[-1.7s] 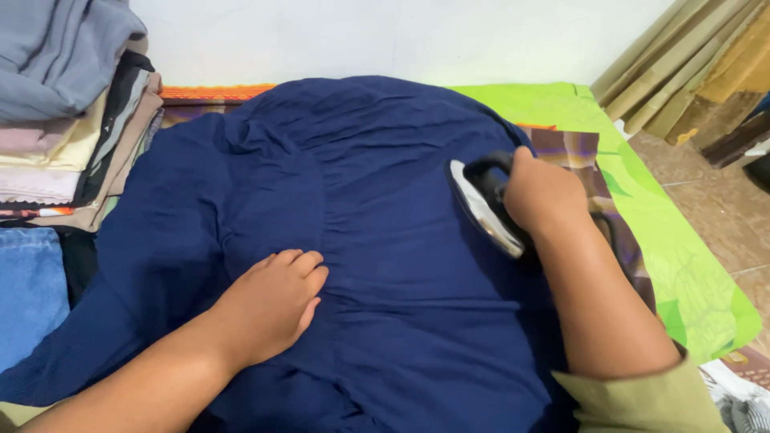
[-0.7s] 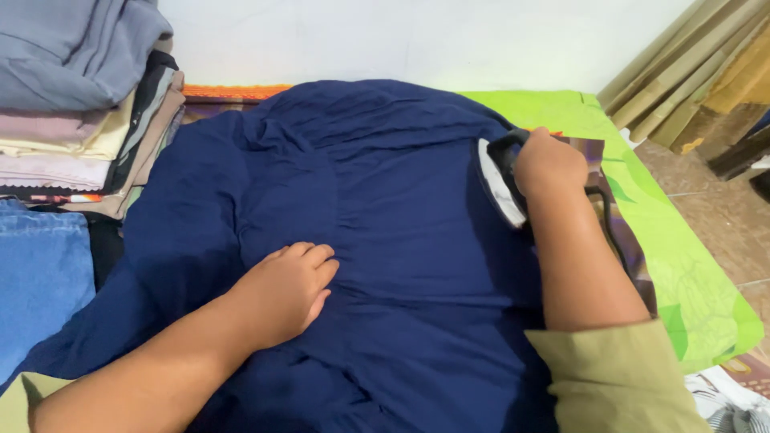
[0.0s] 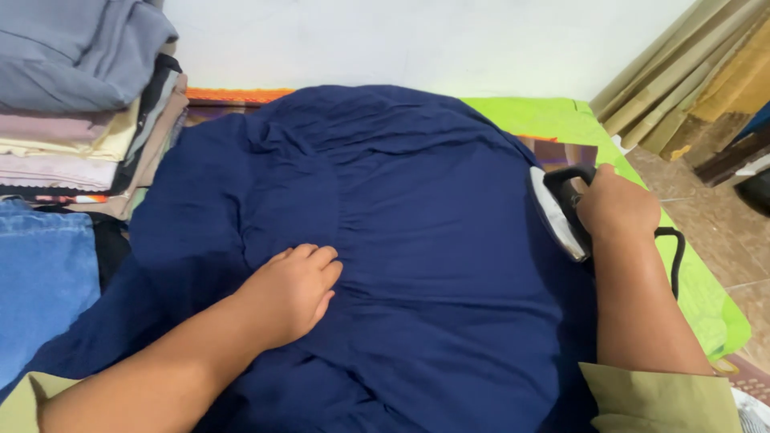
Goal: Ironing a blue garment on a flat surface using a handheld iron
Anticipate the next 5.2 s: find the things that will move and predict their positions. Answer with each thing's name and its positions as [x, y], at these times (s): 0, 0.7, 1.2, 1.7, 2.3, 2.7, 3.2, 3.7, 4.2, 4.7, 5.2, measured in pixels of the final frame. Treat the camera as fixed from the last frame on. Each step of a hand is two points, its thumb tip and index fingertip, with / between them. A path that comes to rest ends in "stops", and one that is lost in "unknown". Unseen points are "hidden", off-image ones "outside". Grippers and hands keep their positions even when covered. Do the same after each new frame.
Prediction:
black and silver clothes iron: [568, 210] [419, 221] [510, 224] [472, 235] [474, 228] [475, 222] [512, 219] [476, 186] [564, 223] [503, 234] [669, 176]
left hand: [330, 296]/[336, 272] [329, 295]/[335, 270] [328, 282]/[332, 269] [327, 287]/[322, 273] [326, 288]/[323, 272] [324, 290]/[324, 273] [326, 291]/[320, 280] [327, 291]/[323, 273] [335, 271]/[332, 255] [359, 277]/[357, 232] [358, 279]/[356, 232]
right hand: [590, 195]/[601, 190] [440, 202]/[445, 195] [530, 211]/[528, 202] [500, 228]/[495, 217] [498, 216]/[497, 208] [503, 211]/[498, 205] [535, 210]/[531, 200] [506, 159]/[509, 157] [579, 210]/[579, 193] [522, 218]/[520, 210] [672, 194]/[685, 186]

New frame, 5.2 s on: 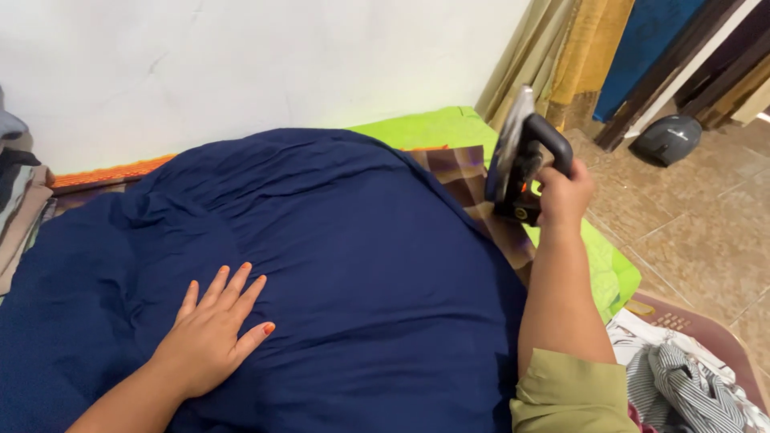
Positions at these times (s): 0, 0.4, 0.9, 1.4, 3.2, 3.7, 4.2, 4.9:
black and silver clothes iron: [522, 162] [529, 172] [524, 179] stops
navy blue dress: [267, 301] [267, 301] [267, 301] [279, 325] [290, 385] [266, 347] [275, 396] [300, 397]
left hand: [271, 327]/[263, 280] [272, 328]/[263, 281] [262, 325]/[255, 277] [95, 282]/[56, 287] outside unknown
right hand: [540, 175]/[547, 166] [537, 192]/[544, 189] [610, 199]/[630, 193] [454, 235]/[462, 212] [426, 237]/[425, 219] [479, 183]/[478, 186] [498, 234]/[502, 244] [517, 240]/[536, 247]

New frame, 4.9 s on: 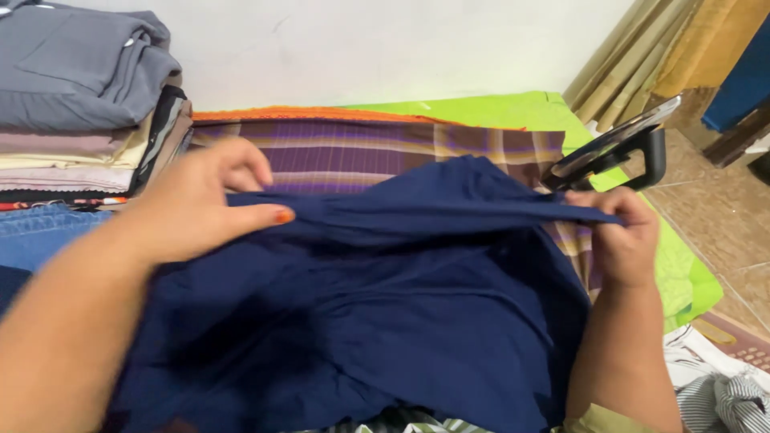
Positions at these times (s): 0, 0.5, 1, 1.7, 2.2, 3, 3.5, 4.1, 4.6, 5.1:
black and silver clothes iron: [611, 154] [611, 154] [611, 154] [611, 154] [611, 154] [611, 154] [580, 127] [436, 149] [347, 156] [426, 152]
navy blue dress: [361, 301] [332, 219] [333, 244] [344, 245] [349, 269] [331, 271] stops
right hand: [582, 217]/[600, 226] [703, 263]/[702, 240] unknown

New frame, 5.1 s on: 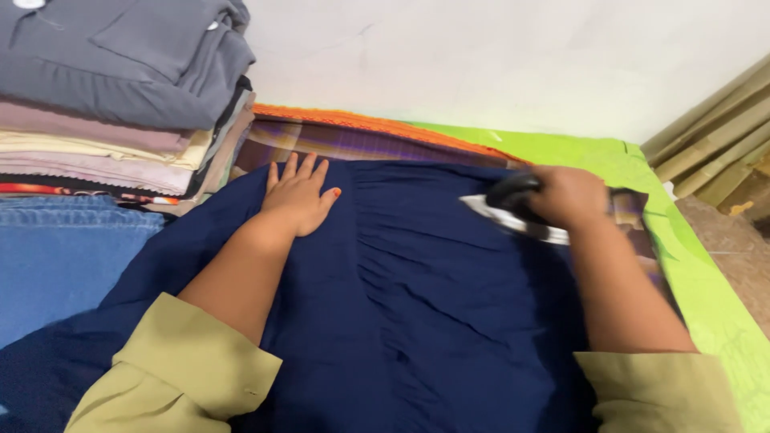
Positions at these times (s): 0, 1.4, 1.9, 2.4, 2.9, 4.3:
black and silver clothes iron: [523, 208] [473, 246] [537, 284] [593, 297] [510, 335] [459, 274]
left hand: [337, 186]/[324, 164] [335, 186]/[322, 162] [398, 249]/[372, 201] [355, 327]/[368, 229] [339, 333]/[367, 251] [352, 329]/[338, 230]
right hand: [532, 190]/[533, 183] [480, 227]/[478, 216] [539, 265]/[534, 246] [580, 271]/[572, 256] [510, 311]/[488, 279] [485, 250]/[486, 232]

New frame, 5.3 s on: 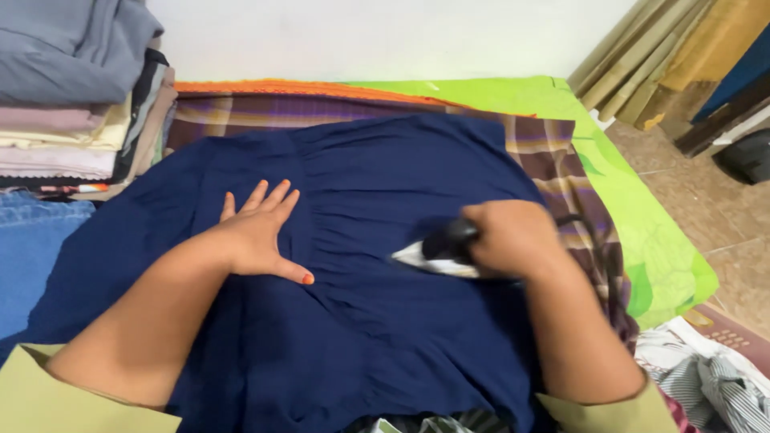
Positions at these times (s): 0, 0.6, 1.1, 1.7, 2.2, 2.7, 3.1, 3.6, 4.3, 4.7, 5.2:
black and silver clothes iron: [455, 250] [517, 291] [463, 302] [497, 190] [505, 163] [514, 155] [496, 193] [497, 211] [482, 198] [463, 161] [427, 126]
left hand: [311, 284]/[295, 191] [342, 252]/[341, 221] [333, 239]/[329, 230] [352, 197]/[331, 181] [353, 162]/[339, 142] [351, 159]/[333, 142] [351, 159]/[333, 143] [341, 149]/[330, 142] [346, 155]/[334, 141] [362, 169]/[349, 145] [344, 144]/[335, 134]
right hand: [483, 244]/[478, 233] [547, 286]/[532, 278] [492, 296]/[482, 275] [519, 163]/[517, 158] [519, 142]/[524, 136] [530, 131]/[532, 126] [487, 147]/[488, 143] [504, 140]/[505, 129] [507, 175]/[498, 158] [474, 143]/[479, 130] [440, 101]/[445, 102]

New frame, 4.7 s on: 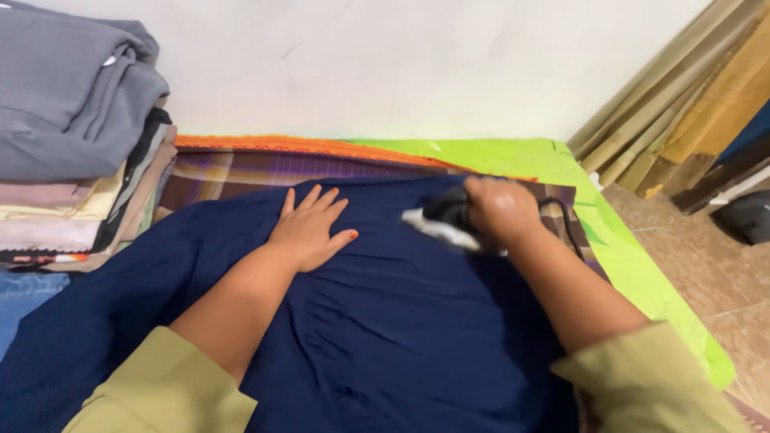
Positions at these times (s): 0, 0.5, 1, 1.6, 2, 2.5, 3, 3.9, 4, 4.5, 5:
black and silver clothes iron: [460, 221] [423, 185] [501, 201] [518, 211] [520, 204] [447, 208] [371, 189] [406, 206] [450, 211] [413, 225] [511, 237]
left hand: [355, 230]/[344, 202] [338, 203]/[330, 190] [340, 220]/[330, 194] [339, 220]/[329, 195] [340, 221]/[330, 194] [328, 197]/[324, 183] [265, 189]/[261, 189] [257, 182]/[256, 190] [260, 182]/[258, 188] [268, 187]/[259, 187] [266, 185]/[259, 186]
right hand: [471, 204]/[476, 192] [437, 161]/[442, 161] [516, 177]/[528, 174] [542, 188]/[547, 189] [529, 179]/[547, 180] [456, 190]/[457, 178] [383, 169]/[383, 160] [417, 191]/[418, 179] [457, 195]/[458, 182] [423, 214]/[422, 203] [526, 223]/[509, 209]

